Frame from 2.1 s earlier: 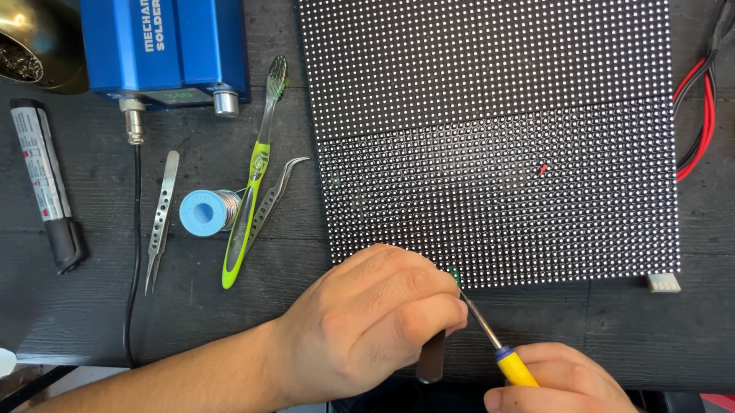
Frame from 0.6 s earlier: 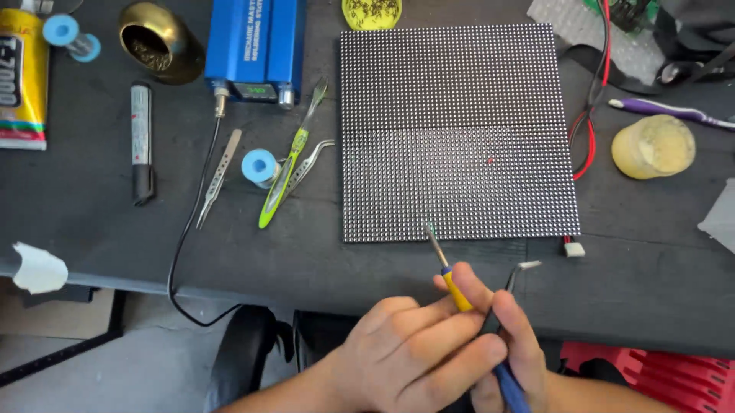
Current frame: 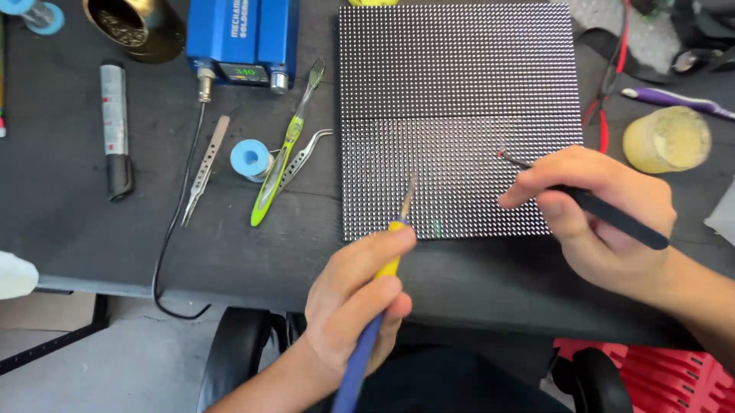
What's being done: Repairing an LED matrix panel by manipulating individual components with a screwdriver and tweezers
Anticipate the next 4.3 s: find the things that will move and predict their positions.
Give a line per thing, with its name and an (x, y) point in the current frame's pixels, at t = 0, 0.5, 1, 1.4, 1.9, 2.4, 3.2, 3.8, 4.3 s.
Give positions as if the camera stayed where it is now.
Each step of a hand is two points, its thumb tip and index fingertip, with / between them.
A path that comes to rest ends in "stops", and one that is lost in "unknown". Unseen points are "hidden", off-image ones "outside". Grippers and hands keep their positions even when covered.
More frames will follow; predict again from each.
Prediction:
yellow and blue soldering iron: (384, 279) (424, 291) (431, 299) (435, 294) (437, 284) stops
black curved tweezers: (580, 197) (531, 202) (526, 203) (523, 215) (522, 223) (523, 220) stops
left hand: (399, 311)/(391, 284) (422, 297)/(434, 287) (442, 302)/(445, 293) (449, 300)/(453, 288) (454, 288)/(455, 283) (456, 282)/(455, 274) stops
right hand: (545, 204)/(527, 178) (499, 203)/(480, 188) (495, 207)/(476, 206) (496, 220)/(487, 207) (489, 222)/(489, 217) (491, 220)/(482, 212) (489, 218)/(481, 208) stops

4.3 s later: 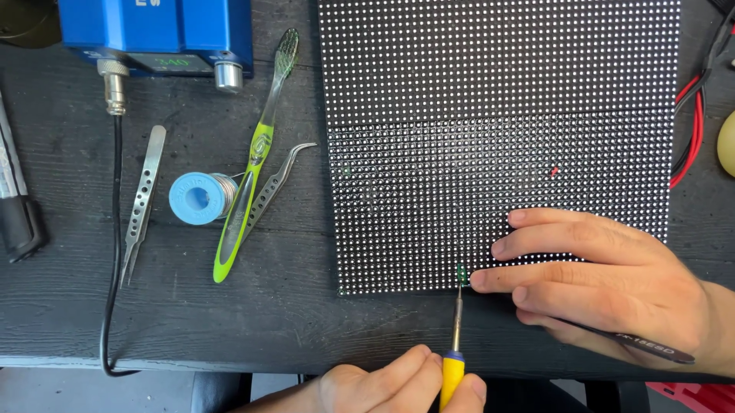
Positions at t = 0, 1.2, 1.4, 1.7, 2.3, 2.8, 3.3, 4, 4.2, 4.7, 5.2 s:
yellow and blue soldering iron: (451, 382) (447, 391) (444, 391) (441, 390) (438, 386) (440, 385) (439, 386) (439, 403) (437, 398) (434, 385) (441, 392)
black curved tweezers: (581, 326) (582, 328) (581, 326) (593, 287) (582, 298) (580, 309) (577, 309) (584, 309) (579, 311) stops
left hand: (466, 380)/(475, 381) (461, 390)/(466, 389) (463, 397)/(469, 394) (465, 396)/(467, 392) (463, 393)/(464, 389) (463, 394)/(464, 389) (463, 389)/(466, 390) outside/(465, 403) outside/(463, 402) (446, 381)/(460, 390) (463, 389)/(467, 398)
right hand: (529, 311)/(515, 296) (534, 315)/(521, 301) (533, 313)/(520, 300) (547, 300)/(532, 278) (540, 301)/(523, 284) (536, 305)/(524, 291) (534, 305)/(519, 290) (543, 321)/(523, 295) (545, 318)/(526, 299) (538, 307)/(524, 292) (532, 311)/(517, 299)

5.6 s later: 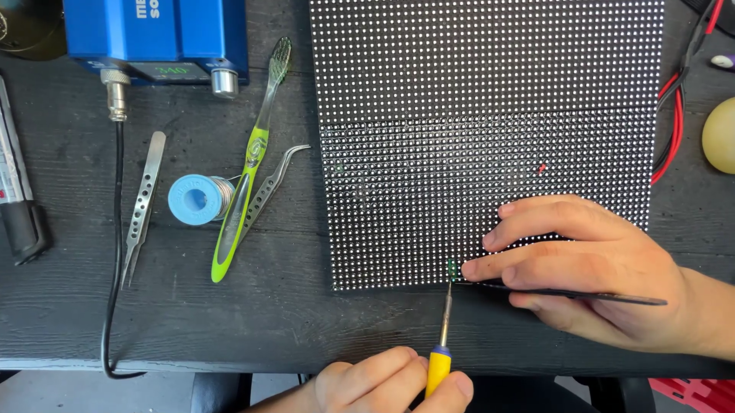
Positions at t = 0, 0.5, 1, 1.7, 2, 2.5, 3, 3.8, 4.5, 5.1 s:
black curved tweezers: (562, 293) (561, 305) (561, 309) (561, 311) (561, 312) (562, 312) (561, 315) (565, 312) (566, 317) (566, 319)

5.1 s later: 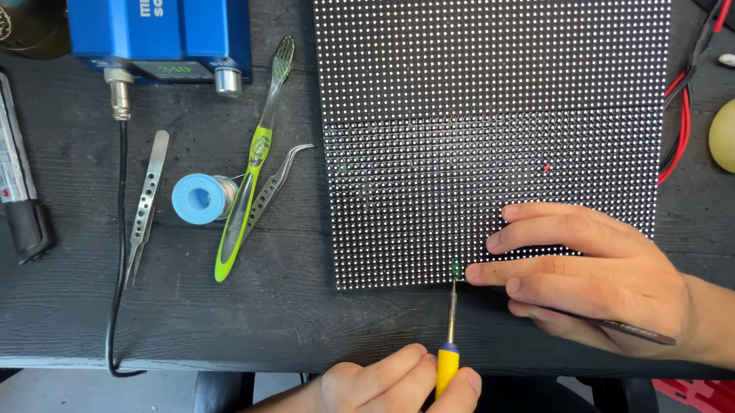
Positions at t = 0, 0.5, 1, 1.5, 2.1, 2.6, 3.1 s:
yellow and blue soldering iron: (447, 373) (416, 371) (410, 383) (406, 381) (408, 376) stops
black curved tweezers: (568, 314) (608, 259) (568, 337) (580, 349) (577, 345) (571, 342) (565, 341)
left hand: (465, 368)/(471, 375) (432, 381)/(444, 384) (425, 383)/(433, 388) (421, 381)/(429, 387) (428, 379)/(429, 385) (429, 375)/(432, 382) (426, 370)/(436, 380)
right hand: (522, 303)/(516, 289) (559, 282)/(535, 259) (556, 342)/(545, 322) (570, 350)/(552, 324) (562, 347)/(551, 321) (559, 341)/(548, 315) (558, 342)/(545, 316)

